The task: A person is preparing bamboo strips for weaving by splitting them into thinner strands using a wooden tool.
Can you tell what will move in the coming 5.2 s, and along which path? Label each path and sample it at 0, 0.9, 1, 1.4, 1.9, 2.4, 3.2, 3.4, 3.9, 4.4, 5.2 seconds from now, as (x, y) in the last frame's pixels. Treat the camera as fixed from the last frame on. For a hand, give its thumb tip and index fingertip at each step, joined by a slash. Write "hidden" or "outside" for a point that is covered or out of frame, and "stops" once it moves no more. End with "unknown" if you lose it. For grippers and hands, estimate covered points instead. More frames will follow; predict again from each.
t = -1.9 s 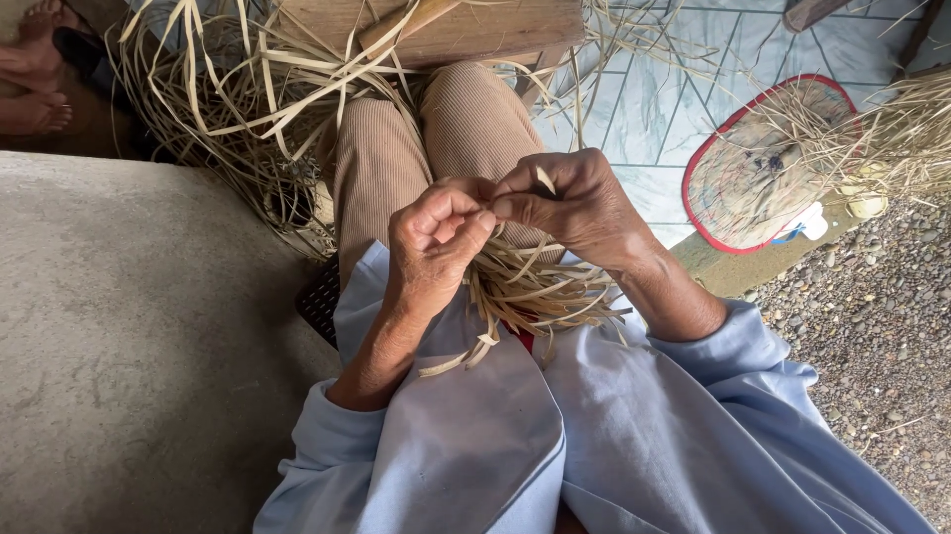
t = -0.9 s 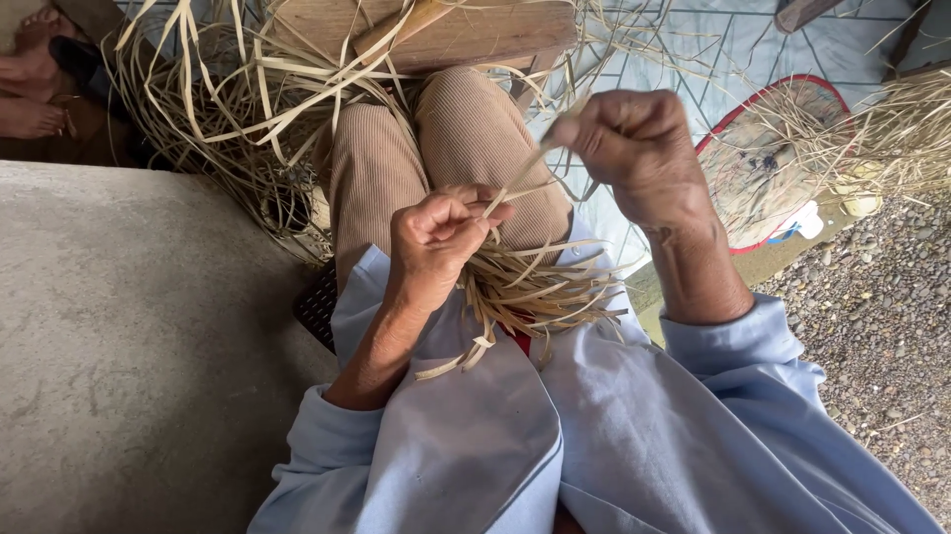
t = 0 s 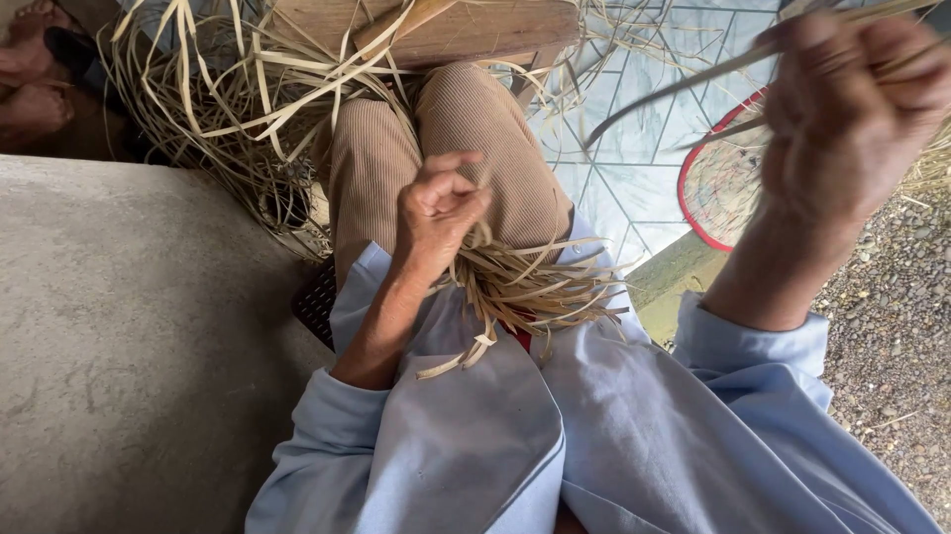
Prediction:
thin bamboo strip: (713, 74) (442, 191) (442, 189) (445, 188) (446, 213) hidden hidden hidden hidden hidden hidden
thin bamboo strip: hidden hidden hidden hidden hidden (540, 122) (462, 157) (453, 162) (397, 160) (442, 173) (475, 211)
left hand: (486, 199)/(473, 206) (432, 135)/(442, 131) (436, 131)/(435, 126) (433, 120)/(420, 130) (431, 141)/(429, 146) (438, 183)/(437, 165) (450, 198)/(443, 200) (433, 178)/(435, 177) (282, 145)/(288, 154) (399, 158)/(399, 167) (476, 218)/(479, 210)
right hand: (815, 19)/(805, 64) (469, 228)/(454, 227) (464, 237)/(456, 229) (461, 236)/(455, 230) (464, 256)/(464, 250) (546, 107)/(524, 134) (478, 167)/(469, 153) (469, 167)/(465, 156) (502, 167)/(498, 162) (488, 155)/(474, 141) (486, 210)/(484, 206)

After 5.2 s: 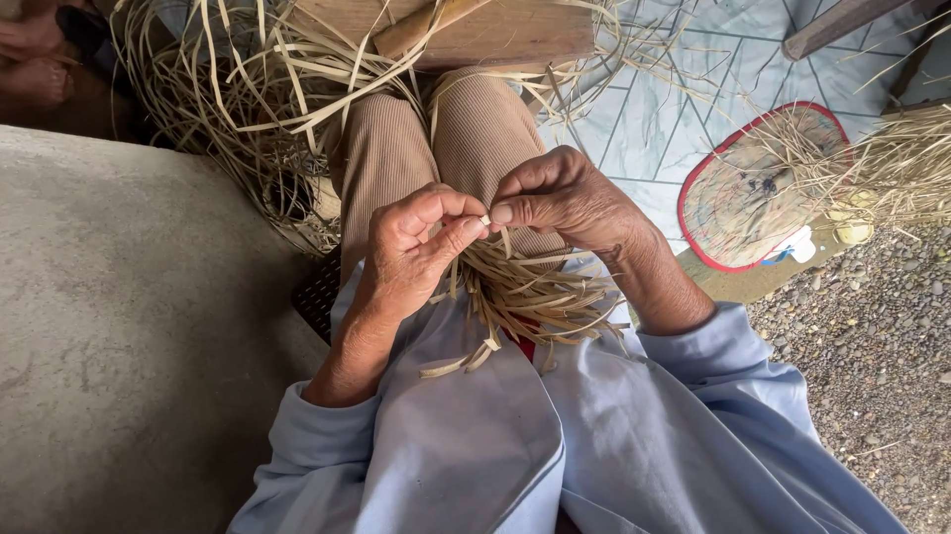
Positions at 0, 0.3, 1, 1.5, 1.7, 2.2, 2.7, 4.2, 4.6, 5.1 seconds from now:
right hand: (497, 221)/(495, 216) (496, 222)/(499, 219) (498, 222)/(505, 222) (497, 232)/(505, 227) (494, 230)/(503, 226) (494, 229)/(503, 224) (494, 233)/(496, 222) (492, 222)/(495, 214) (490, 223)/(493, 215) (490, 209)/(487, 190)

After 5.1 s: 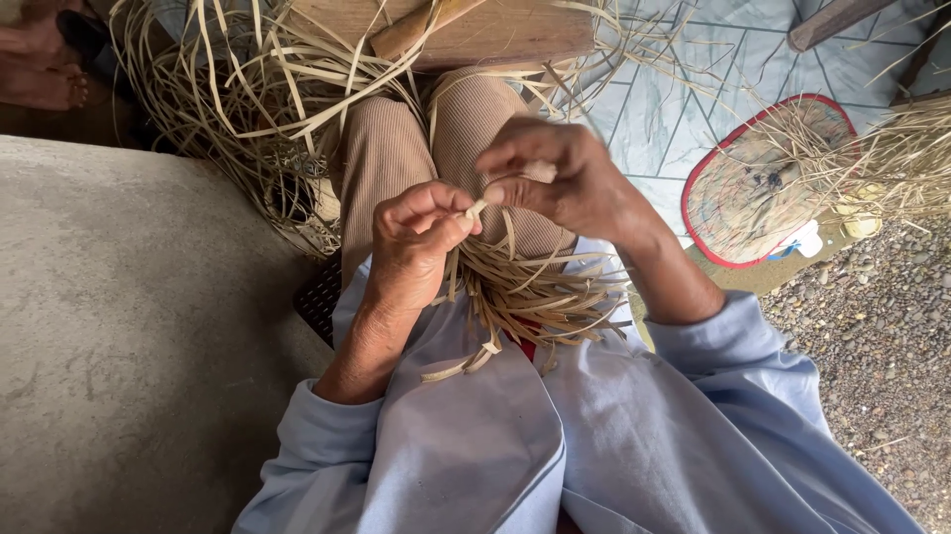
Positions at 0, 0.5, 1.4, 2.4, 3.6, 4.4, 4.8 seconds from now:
bundle of split bamboo strands: (529, 295) (529, 295) (529, 295) (529, 295) (529, 295) (515, 308) (523, 312)
thin bamboo strip: (477, 209) (476, 212) (480, 209) (501, 198) (688, 70) (441, 207) (453, 213)
left hand: (470, 221)/(471, 212) (472, 213)/(473, 210) (474, 232)/(472, 231) (488, 209)/(488, 209) (286, 238)/(273, 236) (423, 111)/(410, 108) (439, 135)/(436, 135)
right hand: (486, 205)/(483, 186) (485, 226)/(482, 205) (488, 210)/(492, 201) (504, 190)/(515, 199) (754, 53)/(743, 87) (449, 259)/(439, 255) (462, 267)/(462, 266)

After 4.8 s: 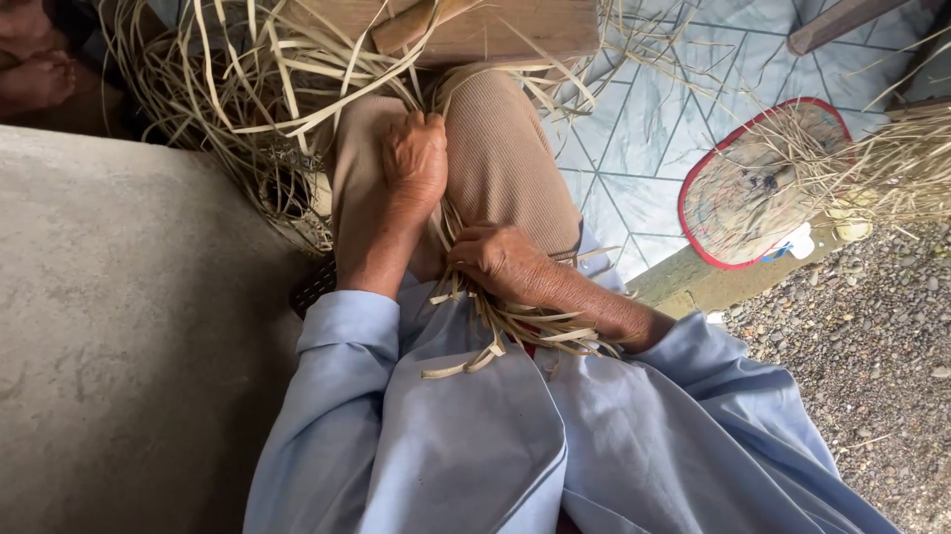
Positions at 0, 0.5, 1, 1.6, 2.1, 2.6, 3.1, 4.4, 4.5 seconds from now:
bundle of split bamboo strands: (517, 311) (515, 312) (517, 310) (516, 309) (512, 283) stops
thin bamboo strip: (447, 211) (444, 225) (442, 234) (446, 254) hidden hidden hidden hidden hidden
long wide bamboo strip: hidden hidden hidden hidden (417, 34) (420, 10) (449, 104) outside (194, 93)
left hand: (434, 131)/(431, 131) (434, 161)/(436, 168) (442, 180)/(432, 182) (447, 192)/(435, 186) (395, 47)/(384, 58) (404, 32)/(410, 25) (418, 132)/(416, 136) outside outside
right hand: (456, 266)/(457, 265) (451, 269)/(458, 269) (450, 274)/(455, 271) (448, 270)/(454, 269) (463, 240)/(458, 232) (486, 70)/(471, 57) (482, 9)/(468, 14) (500, 35)/(487, 30) (455, 75)/(443, 63)

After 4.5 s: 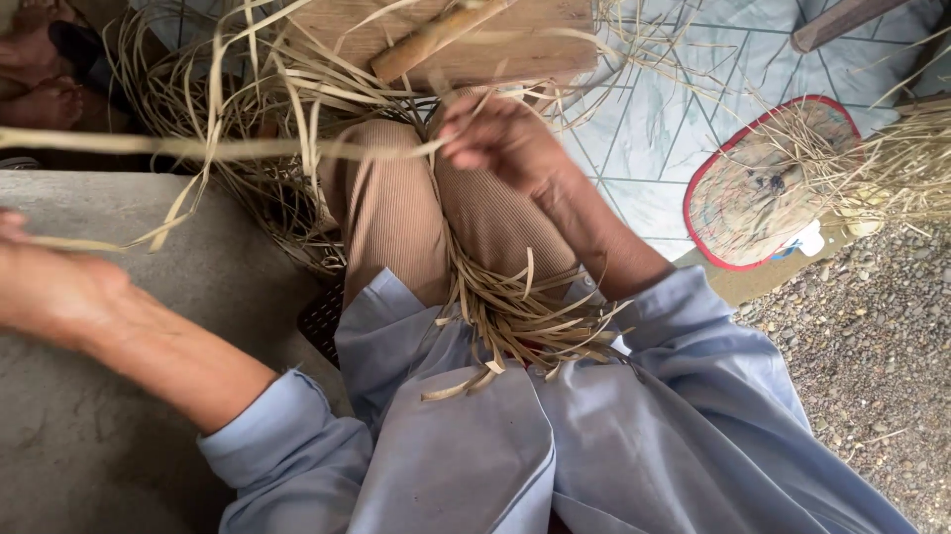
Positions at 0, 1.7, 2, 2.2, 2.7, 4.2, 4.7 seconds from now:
flat wooden tool: (438, 37) (438, 37) (438, 37) (438, 37) (438, 37) (455, 34) (379, 90)
long wide bamboo strip: (223, 148) hidden (146, 116) (442, 147) (483, 138) (498, 24) outside
right hand: (468, 116)/(457, 105) (516, 107)/(521, 108) (487, 134)/(480, 132) (463, 168)/(456, 159) (562, 148)/(559, 153) unknown

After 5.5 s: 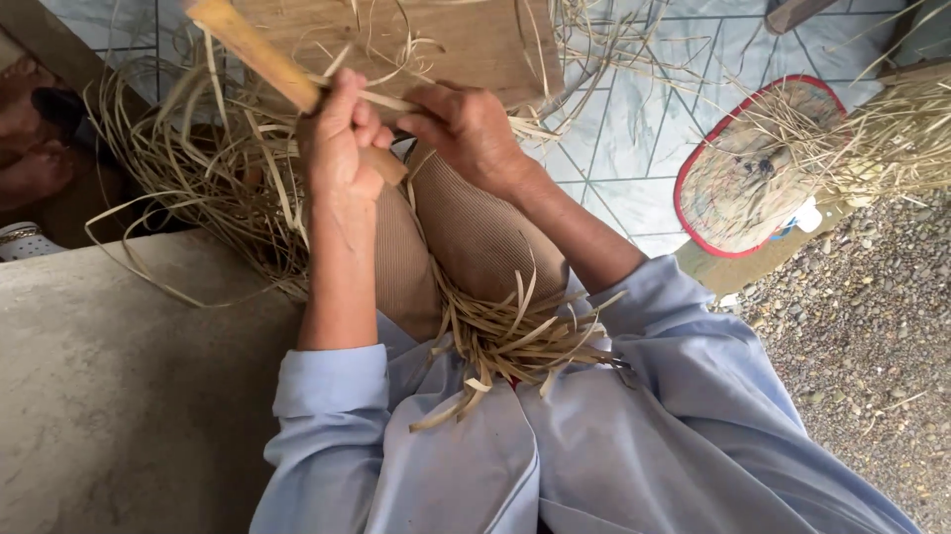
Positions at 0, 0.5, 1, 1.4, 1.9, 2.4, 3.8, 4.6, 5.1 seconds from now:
flat wooden tool: (290, 82) (239, 98) (405, 57) (335, 155) (210, 209) (121, 243) (393, 147) (291, 129) (449, 311)
long wide bamboo strip: (386, 101) (401, 139) (459, 33) (440, 159) (440, 148) (392, 176) (465, 227) (460, 233) (507, 278)
left hand: (338, 70)/(355, 80) (307, 107)/(318, 114) (433, 104)/(423, 132) (419, 162)/(417, 152) (324, 183)/(314, 185) (190, 220)/(220, 230) (420, 173)/(408, 205) (321, 128)/(308, 149) (493, 252)/(489, 229)
right hand: (402, 126)/(404, 107) (543, 82)/(541, 71) (658, 62)/(669, 45) (456, 155)/(464, 144) (549, 107)/(562, 120) (569, 108)/(572, 107) (507, 238)/(507, 232) (544, 269)/(547, 289) (492, 240)/(485, 251)

